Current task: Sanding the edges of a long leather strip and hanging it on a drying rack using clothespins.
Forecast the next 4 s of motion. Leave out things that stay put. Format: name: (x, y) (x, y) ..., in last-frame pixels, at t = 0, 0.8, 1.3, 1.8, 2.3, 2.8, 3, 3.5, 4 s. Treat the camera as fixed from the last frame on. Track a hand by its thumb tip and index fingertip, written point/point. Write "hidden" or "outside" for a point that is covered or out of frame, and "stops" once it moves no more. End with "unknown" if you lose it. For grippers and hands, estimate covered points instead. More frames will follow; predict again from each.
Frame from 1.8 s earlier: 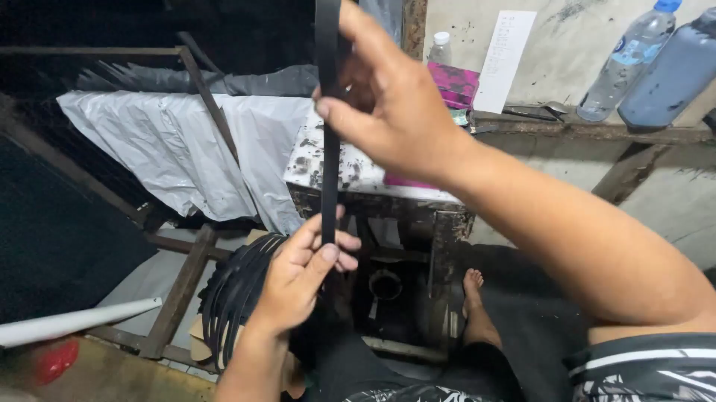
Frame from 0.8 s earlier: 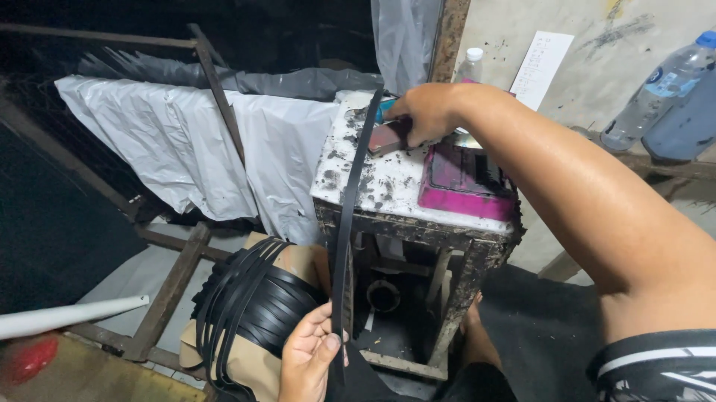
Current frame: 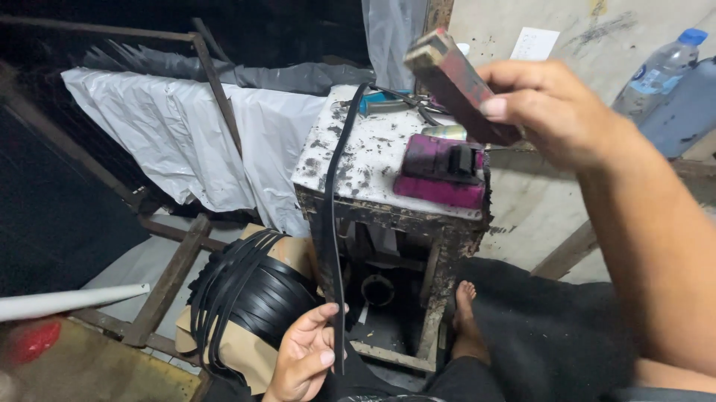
long black leather strip: (330, 190) (331, 215) (333, 220) (329, 216) (330, 206) (331, 195) (331, 195) (335, 197) (339, 199)
reddish-brown sanding block: (461, 89) (409, 275) (415, 309) (396, 291) (381, 280) (407, 287) (387, 292) (341, 334) (332, 366)
left hand: (330, 354)/(336, 309) (324, 362)/(322, 316) (335, 367)/(334, 318) (328, 356)/(329, 304) (326, 341)/(327, 290) (326, 323)/(330, 277) (327, 322)/(332, 277) (319, 318)/(328, 278) (316, 342)/(330, 284)
right hand: (490, 110)/(458, 97) (421, 292)/(434, 232) (428, 310)/(425, 251) (411, 261)/(379, 247) (394, 253)/(366, 232) (438, 332)/(439, 295) (423, 329)/(413, 330) (369, 349)/(353, 329) (358, 383)/(340, 363)

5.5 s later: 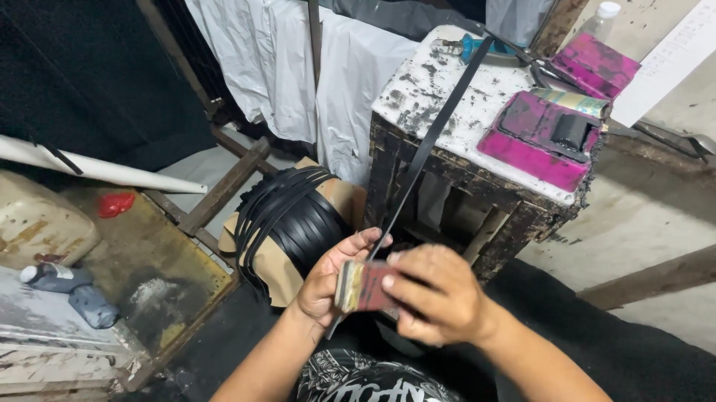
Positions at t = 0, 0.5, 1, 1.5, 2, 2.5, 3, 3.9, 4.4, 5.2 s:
long black leather strip: (425, 147) (420, 159) (409, 177) (402, 191) (413, 178) (395, 203) (401, 201) (374, 250) (390, 223) (395, 211)
reddish-brown sanding block: (371, 287) (405, 228) (401, 237) (379, 273) (414, 224) (376, 271) (390, 243) (410, 220) (382, 275) (394, 245)
left hand: (356, 283)/(380, 231) (363, 281)/(383, 234) (373, 263)/(385, 230) (353, 263)/(381, 228) (362, 268)/(376, 251) (355, 277)/(374, 232) (367, 277)/(380, 245) (352, 282)/(373, 238) (363, 265)/(381, 229) (365, 273)/(378, 237)
right hand: (395, 309)/(383, 284) (417, 259)/(417, 230) (417, 264)/(413, 236) (405, 298)/(395, 271) (425, 257)/(426, 226) (396, 291)/(388, 266) (407, 273)/(403, 243) (420, 247)/(421, 220) (402, 298)/(397, 268) (413, 273)/(405, 244)

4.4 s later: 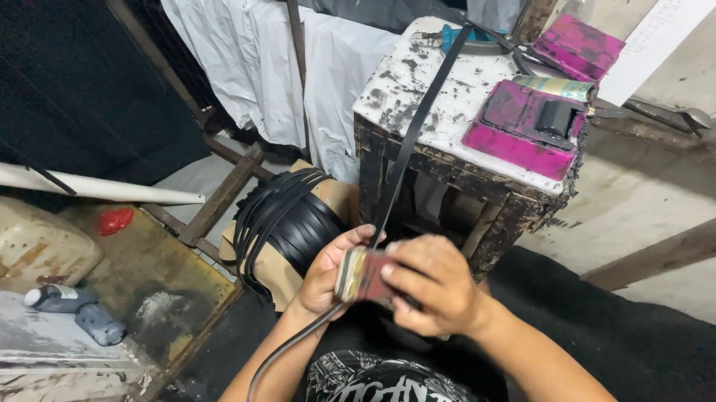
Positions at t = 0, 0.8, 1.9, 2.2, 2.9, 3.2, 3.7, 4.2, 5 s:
long black leather strip: (380, 223) (384, 211) (366, 260) (372, 259) (369, 259) (366, 266) (374, 239) (374, 268) (334, 312)
reddish-brown sanding block: (373, 278) (383, 247) (395, 228) (412, 210) (400, 221) (403, 218) (368, 280) (411, 210) (368, 277)
left hand: (355, 269)/(372, 230) (358, 276)/(370, 239) (360, 277)/(375, 232) (359, 285)/(379, 235) (358, 281)/(375, 232) (352, 289)/(373, 238) (356, 264)/(371, 232) (356, 284)/(380, 244) (350, 281)/(370, 229)
right hand: (395, 300)/(387, 271) (404, 274)/(394, 246) (411, 259)/(406, 229) (423, 244)/(422, 213) (413, 253)/(411, 222) (415, 250)/(413, 219) (393, 302)/(380, 275) (423, 238)/(426, 209) (390, 296)/(376, 272)

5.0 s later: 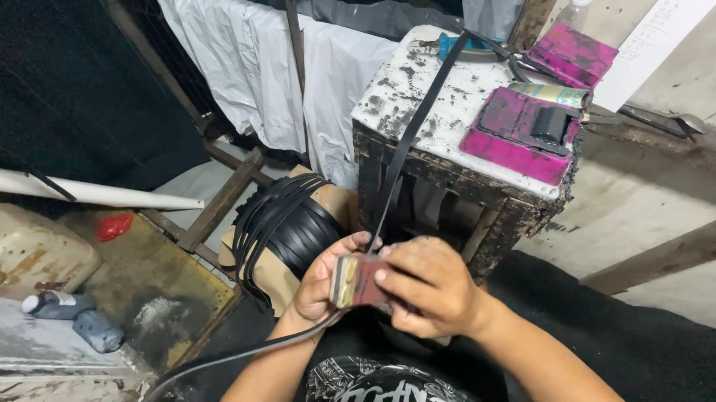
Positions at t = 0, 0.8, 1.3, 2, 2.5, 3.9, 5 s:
long black leather strip: (333, 318) (344, 307) (337, 308) (330, 322) (315, 335) (323, 332) (329, 320)
reddish-brown sanding block: (367, 283) (376, 256) (403, 214) (408, 209) (366, 279) (388, 237) (402, 216)
right hand: (389, 302)/(375, 278) (397, 277)/(388, 251) (414, 244)/(412, 213) (419, 237)/(419, 209) (388, 298)/(377, 275) (407, 262)/(400, 235) (416, 243)/(416, 215)

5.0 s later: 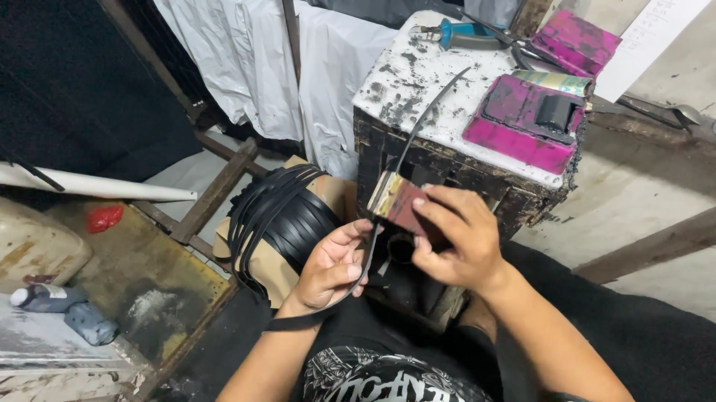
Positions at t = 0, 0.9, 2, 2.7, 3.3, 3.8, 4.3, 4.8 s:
long black leather strip: (330, 310) (313, 318) (312, 329) (303, 329) (309, 328) (295, 333) (294, 303) (305, 292)
reddish-brown sanding block: (405, 205) (373, 274) (389, 234) (368, 276) (404, 211) (363, 259) (425, 50) (458, 60)
left hand: (359, 269)/(372, 226) (357, 257)/(370, 228) (363, 274)/(378, 226) (360, 256)/(372, 221) (359, 258)/(371, 235) (339, 282)/(358, 228) (310, 269)/(337, 221) (332, 259)/(367, 215)
right hand: (419, 233)/(419, 204) (402, 301)/(387, 268) (408, 260)/(402, 232) (390, 297)/(376, 274) (414, 244)/(415, 211) (390, 281)/(377, 253) (448, 84)/(449, 51) (374, 216)/(368, 218)

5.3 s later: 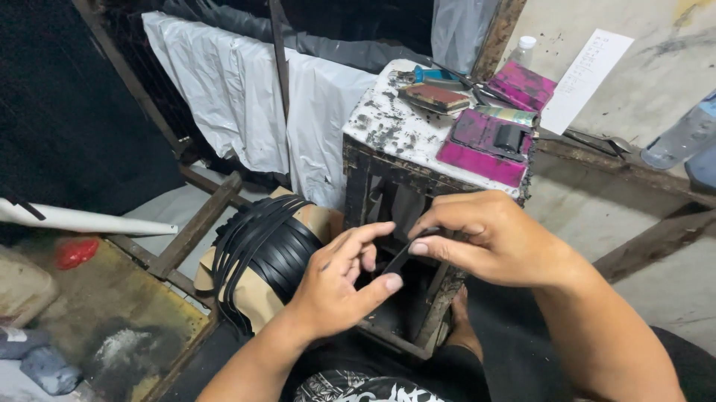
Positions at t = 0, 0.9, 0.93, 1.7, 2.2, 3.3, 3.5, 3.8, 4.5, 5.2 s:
long black leather strip: (398, 260) (294, 220) (285, 220) (413, 311) (446, 268) (456, 56) (467, 71) (461, 87) (438, 63) (375, 44)
left hand: (396, 279)/(390, 227) (167, 123)/(181, 125) (155, 130)/(169, 132) (320, 249)/(324, 227) (420, 269)/(424, 265) (431, 53)/(425, 48) (444, 60)/(440, 52) (446, 69)/(443, 61) (416, 49)/(411, 45) (342, 44)/(339, 34)
right hand: (416, 251)/(410, 242) (476, 346)/(468, 357) (482, 348)/(477, 359) (504, 325)/(531, 340) (518, 284)/(523, 292) (559, 123)/(559, 113) (548, 116)/(550, 96) (530, 115)/(533, 103) (526, 114)/(530, 107) (514, 115)/(507, 94)

